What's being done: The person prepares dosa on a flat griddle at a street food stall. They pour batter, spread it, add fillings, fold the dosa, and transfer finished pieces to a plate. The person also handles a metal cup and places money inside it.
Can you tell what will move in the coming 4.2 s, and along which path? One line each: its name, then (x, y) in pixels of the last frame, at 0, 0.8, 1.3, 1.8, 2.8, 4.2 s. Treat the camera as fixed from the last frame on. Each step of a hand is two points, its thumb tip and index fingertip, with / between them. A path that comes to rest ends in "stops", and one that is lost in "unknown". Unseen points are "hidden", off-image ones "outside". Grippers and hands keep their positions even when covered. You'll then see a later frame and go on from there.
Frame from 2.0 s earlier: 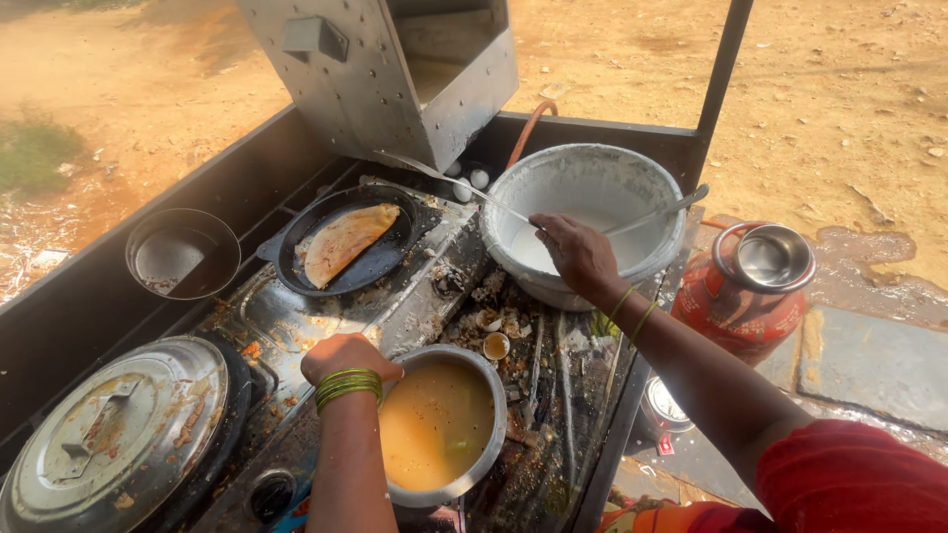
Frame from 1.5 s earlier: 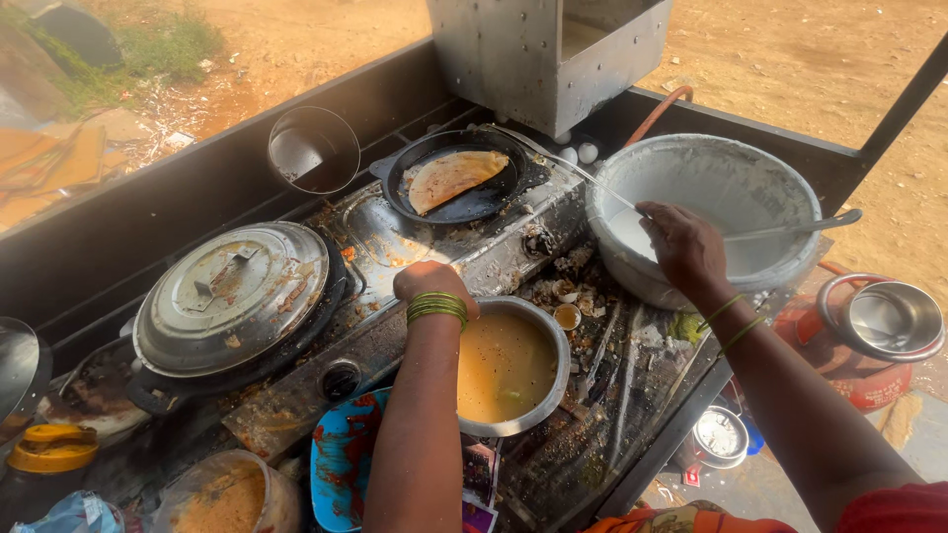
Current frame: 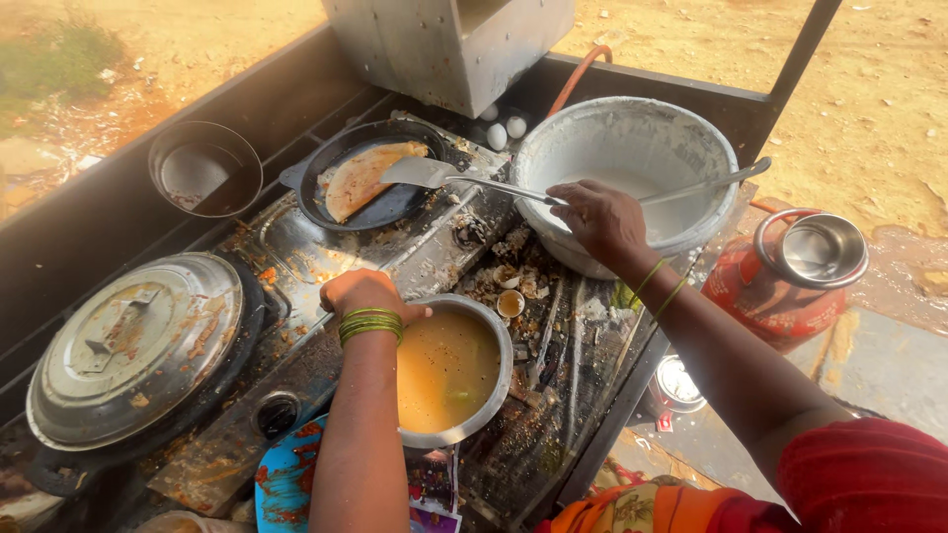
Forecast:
steel spatula: (462, 178) (436, 186) (436, 186) (436, 186) (430, 208) (444, 210)
folded dosa: (364, 175) (364, 175) (364, 175) (364, 175) (353, 187) (385, 182)

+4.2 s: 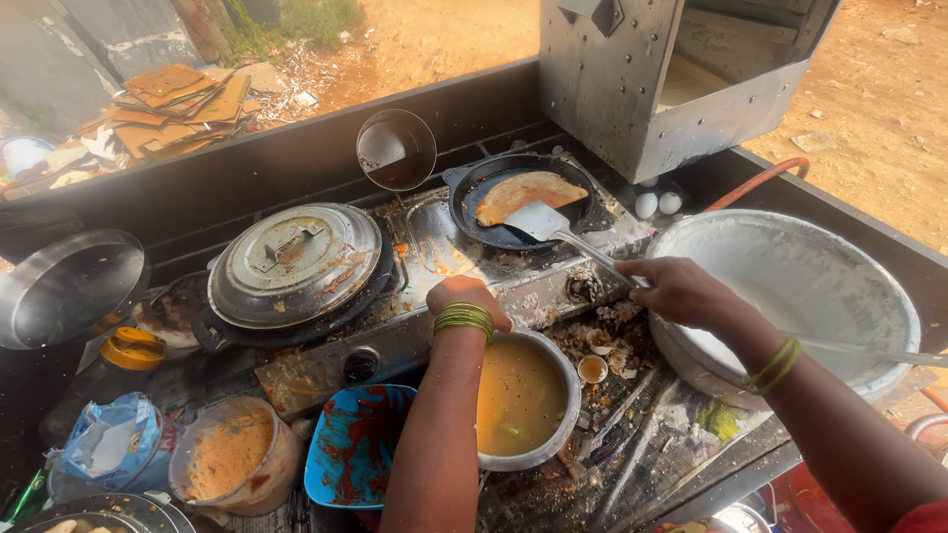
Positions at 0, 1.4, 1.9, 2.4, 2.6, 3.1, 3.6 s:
steel spatula: (575, 240) hidden (685, 210) (685, 206) (675, 190) (637, 169) (662, 214)
left hand: (506, 327)/(475, 308) (514, 330)/(490, 298) (491, 321)/(465, 286) (495, 325)/(473, 308) (489, 300)/(471, 287) (516, 331)/(483, 299) (518, 332)/(467, 279)

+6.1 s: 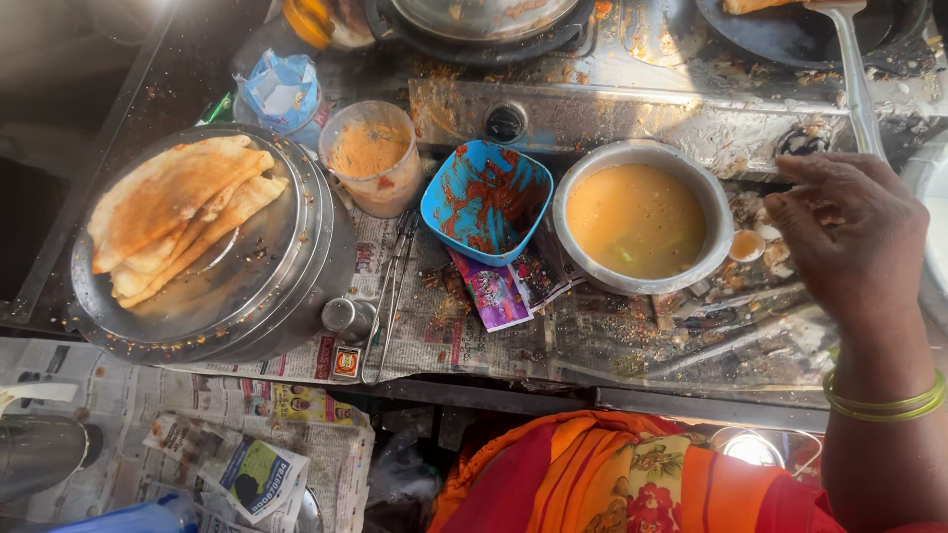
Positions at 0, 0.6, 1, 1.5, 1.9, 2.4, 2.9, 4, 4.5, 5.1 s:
steel money canister: hidden (524, 336) (535, 293) (605, 313) (576, 318) (560, 297) (544, 299) (540, 345) (514, 312) (512, 302)
coins: hidden hidden hidden hidden hidden hidden hidden (560, 291) (292, 370) hidden
right hand: (770, 200)/(785, 168) (548, 325)/(524, 310) (588, 339)/(588, 293) (566, 318)/(564, 300) (554, 320)/(550, 309) (537, 309)/(545, 301) (545, 302)/(546, 294) (585, 245)/(562, 257) (504, 271)/(507, 266) (482, 290)/(487, 264)

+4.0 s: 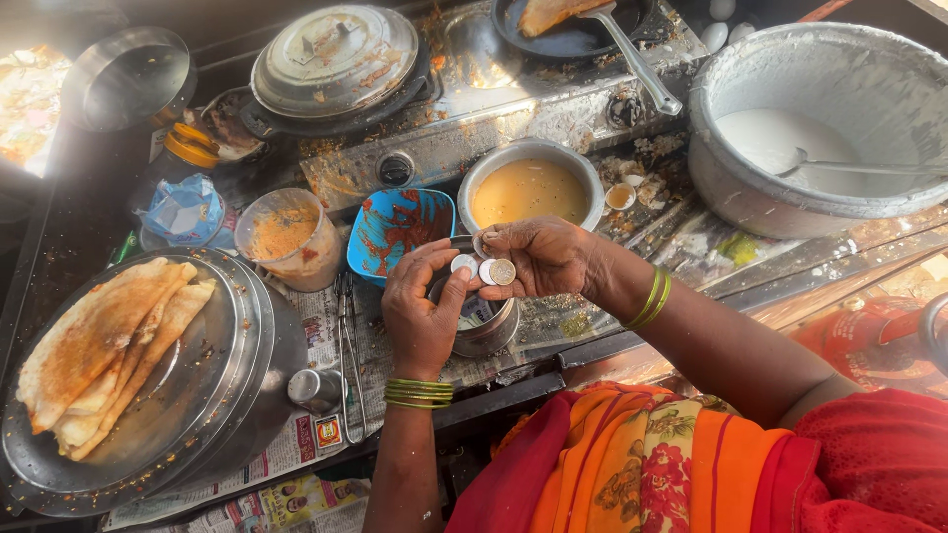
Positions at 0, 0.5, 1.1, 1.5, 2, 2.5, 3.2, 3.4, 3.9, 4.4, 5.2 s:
steel spatula: (624, 44) (624, 44) (624, 44) (624, 44) (624, 44) (623, 40) (536, 25) (407, 99) (388, 175) (506, 218) (548, 219)
folded dosa: (557, 12) (557, 12) (557, 12) (557, 12) (557, 12) (578, 0) outside (293, 74) (98, 307) (98, 307) hidden
steel money canister: (483, 318) (453, 304) (451, 303) (446, 306) (453, 302) (453, 302) (453, 302) (453, 302) (453, 302) (453, 302) (465, 285)
round steel canister lid: outside outside outside outside (296, 508) (312, 396) (453, 271) (439, 271) (439, 271) (439, 271) (451, 258)
coins: (483, 271) (269, 453) hidden hidden hidden hidden hidden hidden hidden hidden hidden
left hand: (460, 268)/(452, 254) (266, 459)/(261, 446) outside outside (311, 442)/(288, 438) (393, 285)/(391, 256) (426, 267)/(395, 243) (374, 273)/(343, 257) (254, 326)/(235, 317) (394, 279)/(372, 223) (487, 270)/(449, 210)
right hand: (489, 229)/(475, 247) (432, 273)/(434, 272) (421, 301)/(419, 280) (414, 297)/(413, 278) (483, 212)/(479, 192) (649, 88)/(632, 60) (610, 115)/(601, 79) (526, 167)/(502, 137) (508, 205)/(490, 186) (572, 268)/(562, 241) outside

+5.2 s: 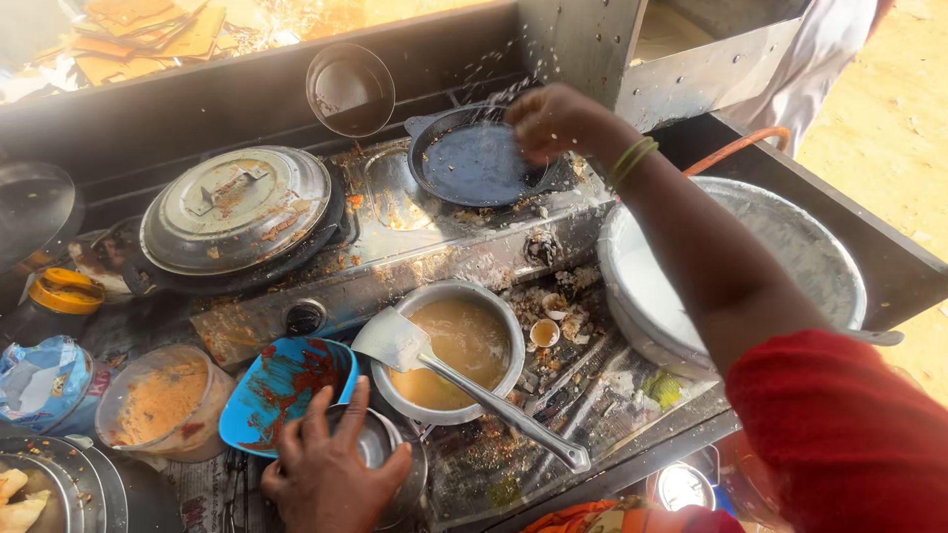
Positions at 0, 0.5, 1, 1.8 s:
steel money canister: (379, 471) (379, 467) (298, 523) hidden
round steel canister lid: (360, 444) (361, 446) (250, 513) hidden
left hand: (402, 459)/(358, 386) (417, 452)/(338, 391) (305, 530)/(225, 465) (454, 293)/(419, 262)
right hand: (535, 143)/(524, 131) (452, 209)/(444, 195) (604, 232)/(603, 203) (607, 172)/(607, 155)

